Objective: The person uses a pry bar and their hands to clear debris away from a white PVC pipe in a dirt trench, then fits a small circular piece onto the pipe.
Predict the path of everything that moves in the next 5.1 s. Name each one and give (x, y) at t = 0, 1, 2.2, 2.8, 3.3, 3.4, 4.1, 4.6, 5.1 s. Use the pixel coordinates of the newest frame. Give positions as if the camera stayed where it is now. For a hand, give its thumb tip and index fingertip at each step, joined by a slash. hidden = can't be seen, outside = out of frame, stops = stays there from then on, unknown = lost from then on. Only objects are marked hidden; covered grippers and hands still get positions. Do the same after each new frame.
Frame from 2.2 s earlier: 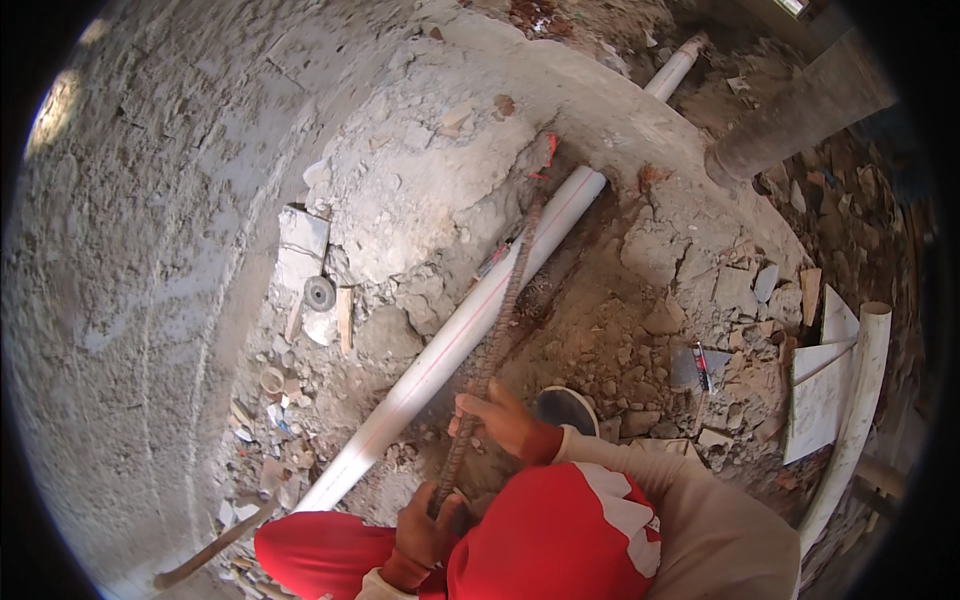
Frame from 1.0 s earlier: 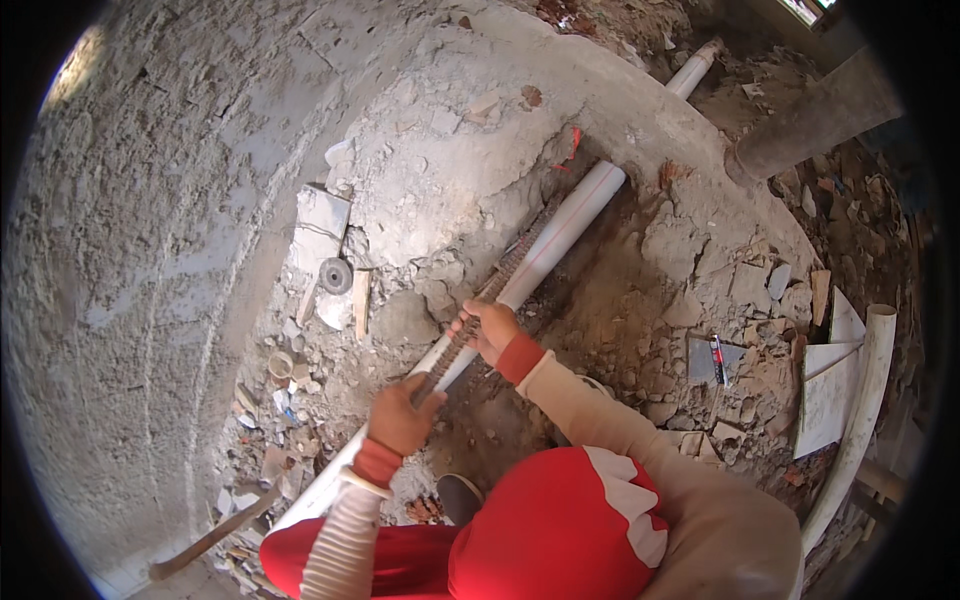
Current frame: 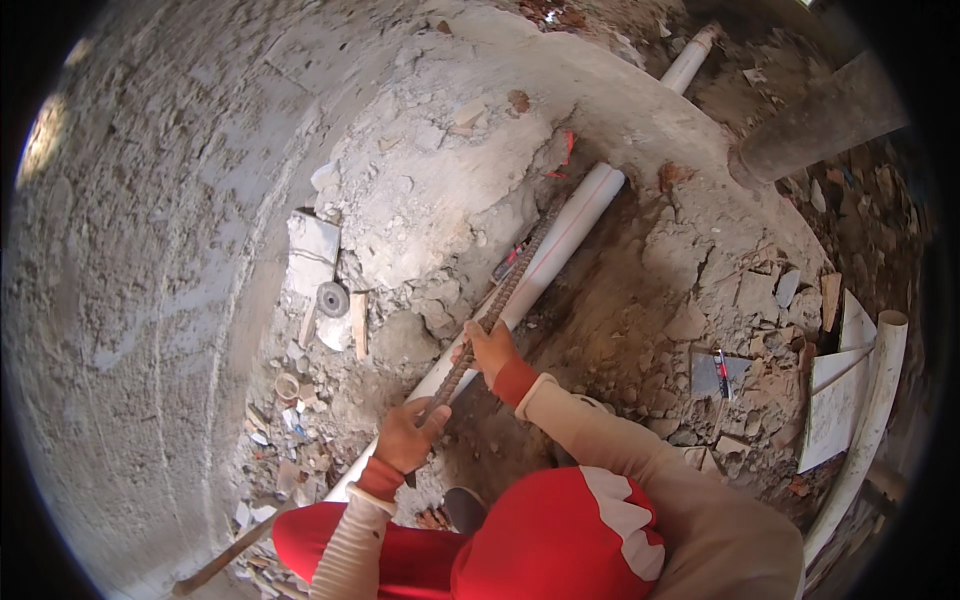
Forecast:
ribbed steel pry bar: (501, 300) (521, 251) (535, 253) (492, 338) (478, 311) (491, 319) (487, 321) (494, 311) (476, 312)
left hand: (447, 412)/(441, 409) (472, 340)/(459, 338) (489, 346)/(473, 335) (449, 475)/(446, 470) (422, 402)/(422, 414) (438, 423)/(441, 429) (439, 420)/(435, 421) (446, 429)/(436, 418) (426, 410)/(412, 394)
right hand: (469, 319)/(471, 324) (496, 252)/(493, 261) (510, 254)/(507, 267) (461, 372)/(464, 376) (447, 315)/(454, 319) (460, 334)/(468, 336) (460, 336)/(463, 338) (461, 346)/(464, 345) (446, 340)/(445, 343)

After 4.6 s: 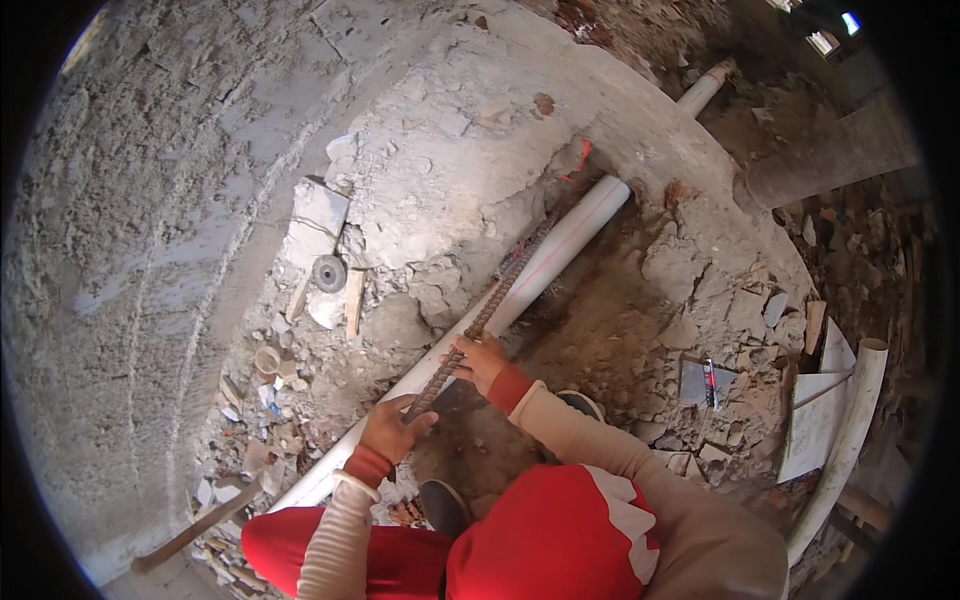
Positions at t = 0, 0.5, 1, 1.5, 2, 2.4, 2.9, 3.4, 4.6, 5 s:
ribbed steel pry bar: (494, 304) (472, 305) (481, 326) (429, 437) (373, 472) (317, 455) (315, 498) (342, 573) (471, 552) (344, 447)
left hand: (436, 418)/(425, 407) (412, 399)/(399, 382) (419, 432)/(398, 410) (353, 595)/(360, 581) (224, 537)/(303, 555) (177, 530)/(272, 453) (234, 580)/(305, 464) outside/(371, 546) outside/(494, 591) (287, 392)/(319, 434)
right hand: (457, 336)/(459, 336) (439, 330)/(437, 334) (453, 352)/(456, 348) (442, 447)/(420, 439) (461, 473)/(453, 477) (537, 423)/(531, 401) (615, 362)/(611, 351) (431, 571)/(375, 526) (499, 562)/(467, 526) (502, 423)/(493, 398)

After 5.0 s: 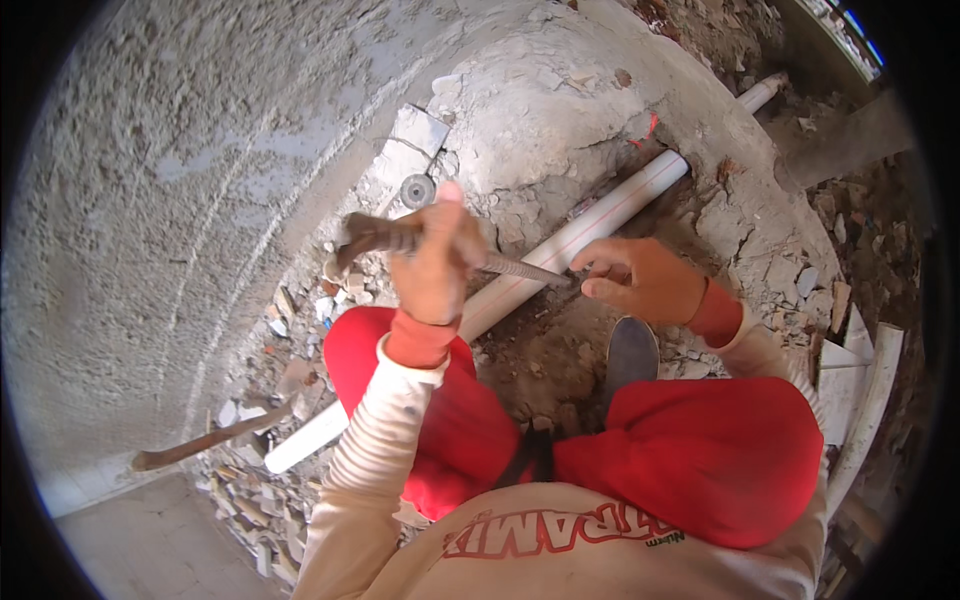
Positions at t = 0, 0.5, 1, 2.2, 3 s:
ribbed steel pry bar: (480, 259) (296, 242) (287, 240) (311, 255) (273, 295)
right hand: (593, 288)/(584, 271) (617, 221)/(607, 217) (543, 268)/(543, 262) (588, 271)/(597, 261) (515, 359)/(506, 341)

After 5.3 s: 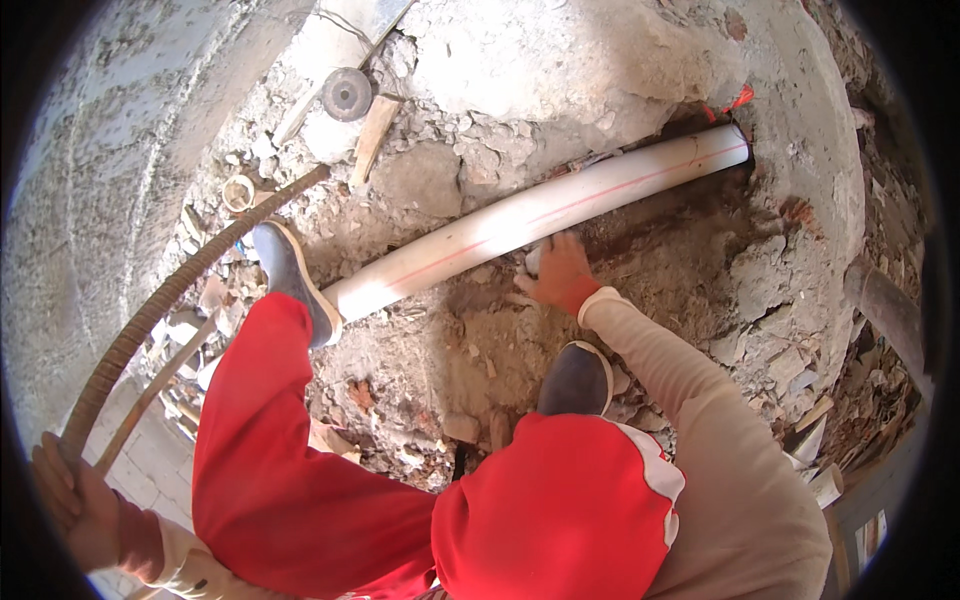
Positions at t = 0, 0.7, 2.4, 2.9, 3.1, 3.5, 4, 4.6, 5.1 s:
ribbed steel pry bar: hidden (168, 302) (103, 375) (104, 394) (145, 315) (163, 310) (163, 315) (170, 324) (180, 306)
right hand: (525, 279)/(547, 240) (476, 300)/(476, 265) (918, 259)/(907, 219) (558, 279)/(563, 268) (553, 274)/(556, 267) (533, 261)/(566, 223) (509, 288)/(532, 238) (497, 296)/(496, 257) (494, 295)/(487, 269)

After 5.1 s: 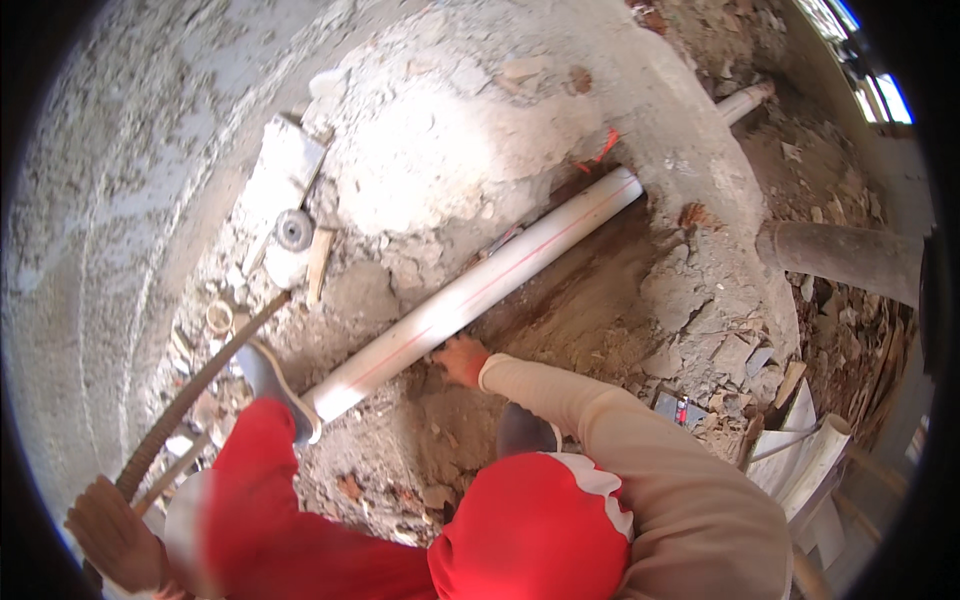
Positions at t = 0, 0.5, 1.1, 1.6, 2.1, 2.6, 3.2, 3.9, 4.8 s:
ribbed steel pry bar: (180, 405) (175, 385) (147, 428) (119, 481) (161, 512) (119, 510) (222, 525) (177, 498) hidden
left hand: (102, 503)/(93, 482) (70, 493)/(63, 470) unknown
right hand: (447, 378)/(437, 358) (743, 211)/(722, 187) (489, 381)/(485, 367) (575, 268)/(566, 256) (471, 244)/(455, 227) (528, 238)/(514, 223) outside/(122, 506) unknown

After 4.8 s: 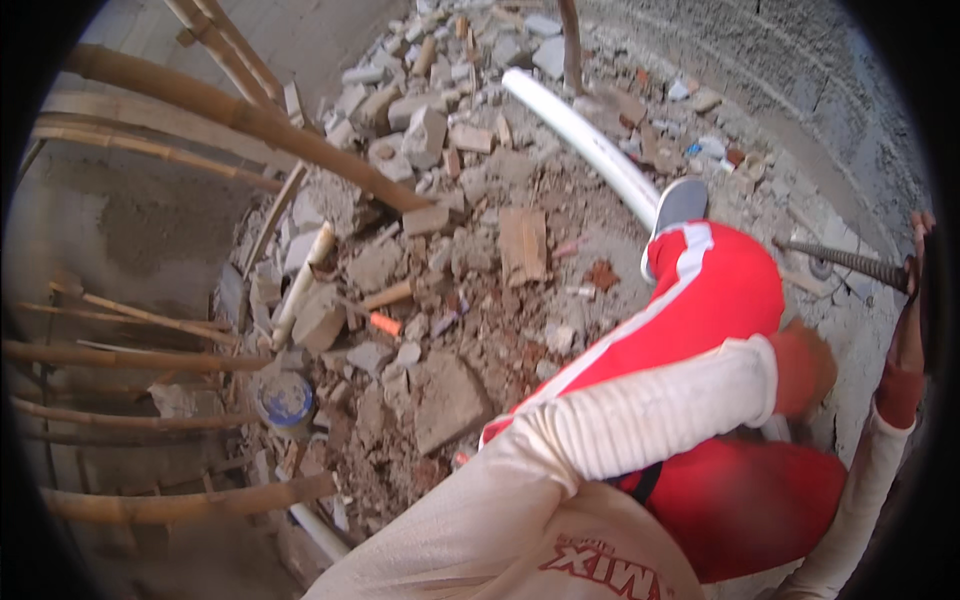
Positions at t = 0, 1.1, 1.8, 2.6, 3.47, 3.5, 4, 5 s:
ribbed steel pry bar: hidden (857, 281) (855, 287) (853, 293) (849, 288) (850, 285) (843, 282) (843, 295)
left hand: (799, 416)/(801, 386) (781, 372)/(792, 349) (803, 371)/(814, 345) (780, 385)/(792, 358) (774, 399)/(795, 367) (779, 402)/(798, 370) (775, 376)/(794, 342) (747, 232)/(739, 219)

